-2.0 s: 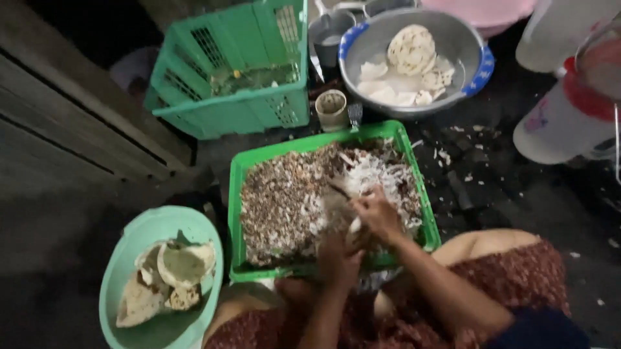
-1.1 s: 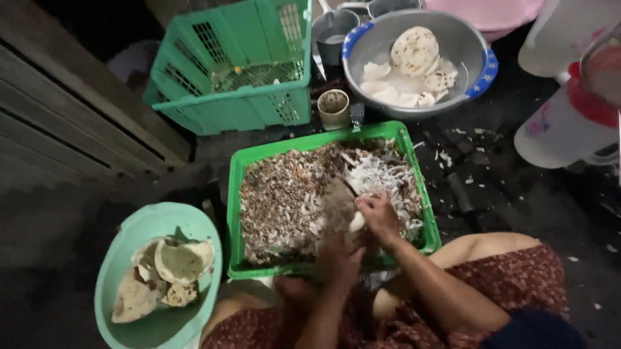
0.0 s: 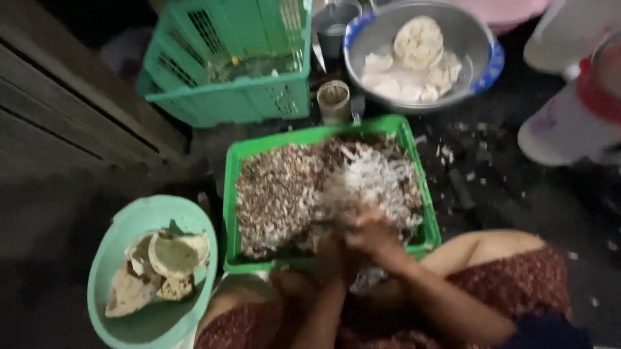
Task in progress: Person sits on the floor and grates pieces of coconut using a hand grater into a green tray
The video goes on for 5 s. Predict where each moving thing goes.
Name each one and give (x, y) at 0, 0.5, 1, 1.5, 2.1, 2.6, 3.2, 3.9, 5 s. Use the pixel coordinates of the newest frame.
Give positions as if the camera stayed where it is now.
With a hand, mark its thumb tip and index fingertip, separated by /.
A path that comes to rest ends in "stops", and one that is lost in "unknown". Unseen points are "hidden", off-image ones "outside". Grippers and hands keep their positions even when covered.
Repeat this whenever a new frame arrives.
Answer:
piece of coconut flesh: (340, 207) (340, 221) (345, 225) (340, 203) (339, 205) (345, 216) (345, 212) (340, 207) (346, 213)
black-handled peeler: (338, 226) (344, 213) (361, 204) (343, 218) (335, 217) (352, 196) (353, 196) (333, 232) (357, 193)
left hand: (352, 240)/(347, 236) (346, 244)/(350, 242) (359, 262)/(352, 247) (351, 238)/(350, 231) (352, 244)/(350, 242) (362, 254)/(350, 234) (355, 254)/(351, 230) (359, 252)/(351, 237) (364, 254)/(349, 240)
right hand: (348, 240)/(348, 204) (350, 217)/(355, 220) (368, 209)/(370, 206) (356, 216)/(367, 205) (356, 230)/(347, 218) (360, 206)/(360, 210) (361, 202)/(361, 207) (348, 240)/(343, 231) (361, 203)/(365, 205)

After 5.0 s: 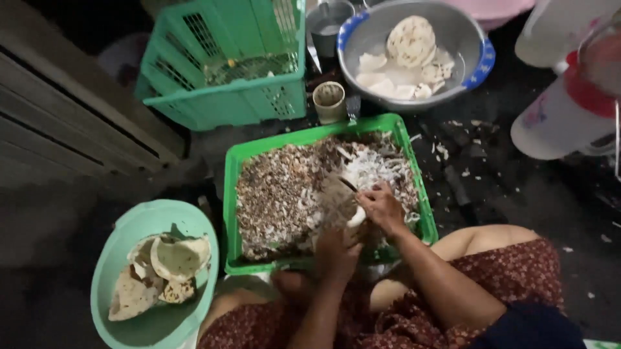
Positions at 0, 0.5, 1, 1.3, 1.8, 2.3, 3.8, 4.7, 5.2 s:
piece of coconut flesh: (342, 207) (339, 196) (341, 204) (341, 203) (341, 203) (348, 210) (348, 210) (345, 204) (343, 194)
black-handled peeler: (352, 188) (328, 213) (346, 180) (348, 181) (336, 217) (351, 192) (354, 187) (353, 183) (345, 209)
left hand: (360, 247)/(345, 233) (330, 219)/(341, 226) (366, 225)/(351, 220) (367, 232)/(356, 218) (362, 235)/(352, 229) (373, 242)/(361, 230) (359, 245)/(355, 237) (373, 237)/(354, 230) (366, 233)/(352, 228)
right hand: (356, 197)/(360, 199) (344, 222)/(341, 215) (348, 186)/(355, 189) (353, 189)/(356, 191) (349, 220)/(331, 211) (354, 200)/(358, 199) (361, 196)/(365, 199) (360, 196)/(357, 194) (351, 221)/(355, 214)

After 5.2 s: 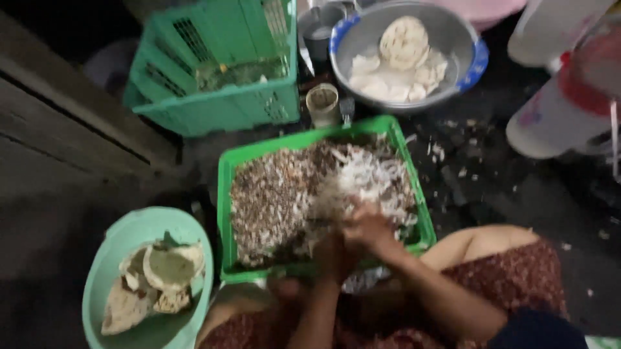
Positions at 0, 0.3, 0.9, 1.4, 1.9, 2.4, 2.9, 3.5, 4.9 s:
piece of coconut flesh: (336, 207) (334, 210) (341, 202) (340, 216) (339, 192) (340, 220) (341, 230) (343, 206) (329, 218)
black-handled peeler: (338, 222) (336, 220) (333, 211) (346, 194) (328, 203) (339, 205) (340, 207) (333, 213) (330, 191)
left hand: (359, 246)/(346, 240) (362, 249)/(355, 244) (350, 246)/(344, 242) (364, 249)/(347, 247) (339, 228)/(334, 224) (351, 243)/(351, 236) (371, 259)/(350, 247) (355, 245)/(342, 239) (346, 234)/(335, 235)
right hand: (345, 233)/(348, 226) (340, 220)/(351, 202) (349, 219)/(352, 217) (351, 208)/(354, 207) (338, 216)/(338, 206) (353, 210)/(370, 186) (346, 210)/(352, 213) (347, 222)/(345, 219) (336, 202)/(339, 208)

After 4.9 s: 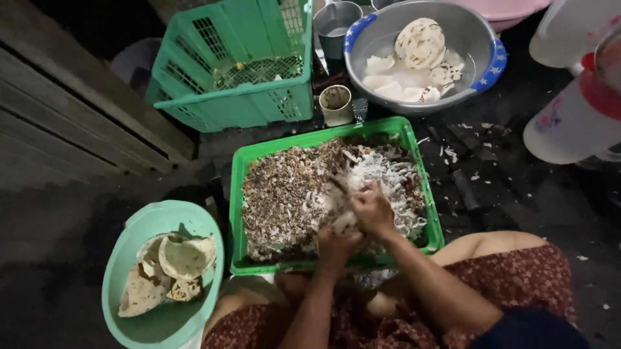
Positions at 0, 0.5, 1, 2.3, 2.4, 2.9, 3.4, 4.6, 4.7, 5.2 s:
piece of coconut flesh: (341, 215) (342, 207) (352, 221) (345, 217) (343, 220) (341, 200) (344, 214) (343, 209) (344, 222) (343, 211)
black-handled peeler: (342, 188) (324, 223) (352, 194) (348, 193) (344, 199) (334, 209) (333, 239) (336, 228) (351, 202) (336, 228)
left hand: (356, 231)/(346, 232) (355, 241)/(346, 230) (367, 244)/(356, 226) (371, 254)/(354, 241) (372, 253)/(357, 247) (368, 248)/(349, 238) (363, 254)/(358, 236) (360, 257)/(356, 244) stops
right hand: (347, 199)/(351, 205) (343, 222)/(346, 216) (350, 211)/(353, 210) (354, 207)/(357, 208) (353, 218)/(357, 217) (358, 225)/(360, 223) (356, 227)/(357, 217) (355, 227)/(358, 227) (364, 210)/(367, 210) (358, 227)/(358, 225)

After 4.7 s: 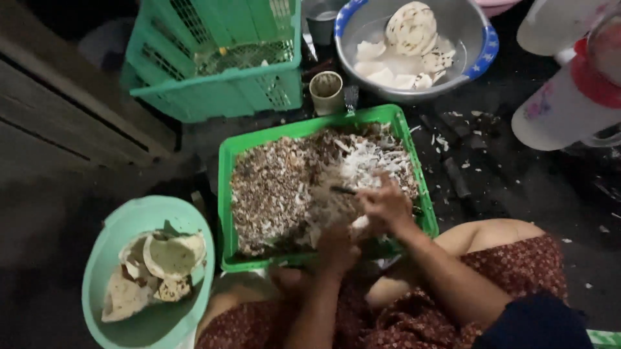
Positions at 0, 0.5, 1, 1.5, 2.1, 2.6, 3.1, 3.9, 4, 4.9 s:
piece of coconut flesh: (341, 211) (339, 200) (348, 214) (342, 206) (344, 189) (344, 213) (342, 198) (347, 206) (348, 208) (341, 199)
black-handled peeler: (347, 191) (333, 218) (356, 191) (347, 191) (339, 193) (349, 187) (336, 209) (350, 181) (352, 182) (333, 217)
left hand: (352, 246)/(351, 231) (355, 248)/(355, 232) (358, 251)/(354, 239) (347, 226)/(347, 222) (351, 222)/(344, 219) (364, 236)/(349, 225) (352, 235)/(349, 238) (372, 235)/(351, 235) (369, 237)/(355, 240) (362, 239)/(351, 221)
right hand: (361, 199)/(364, 200) (356, 217)/(355, 215) (365, 206)/(367, 205) (362, 204)/(364, 200) (356, 207)/(353, 201) (356, 198)/(356, 199) (346, 220)/(346, 209) (359, 194)/(359, 188) (360, 196)/(361, 190) (351, 219)/(354, 216)

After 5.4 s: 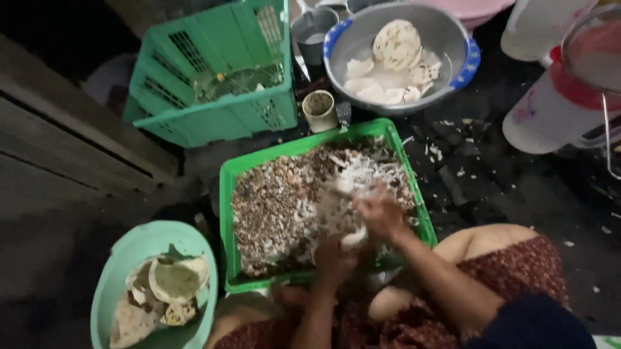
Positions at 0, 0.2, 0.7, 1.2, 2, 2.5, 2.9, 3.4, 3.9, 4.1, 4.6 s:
piece of coconut flesh: (342, 223) (338, 221) (333, 209) (339, 223) (341, 219) (343, 221) (338, 216) (338, 221) (340, 215) (348, 230) (337, 207)
black-handled peeler: (345, 195) (341, 201) (326, 226) (340, 205) (337, 220) (348, 198) (349, 190) (369, 219) (340, 208) (354, 190) (334, 221)
left hand: (352, 250)/(345, 243) (353, 255)/(346, 234) (345, 245)/(341, 232) (365, 251)/(346, 241) (355, 254)/(340, 254) (359, 249)/(348, 236) (346, 245)/(341, 235) (344, 224)/(320, 214) (338, 231)/(337, 221) (352, 252)/(339, 220) (348, 243)/(340, 243)
right hand: (355, 211)/(359, 209) (357, 213)/(355, 210) (346, 221)/(350, 223) (352, 213)/(356, 214) (350, 228)/(346, 226) (352, 208)/(350, 206) (358, 200)/(355, 200) (355, 208)/(361, 201) (348, 215)/(342, 209) (353, 206)/(354, 205) (336, 225)/(331, 218)

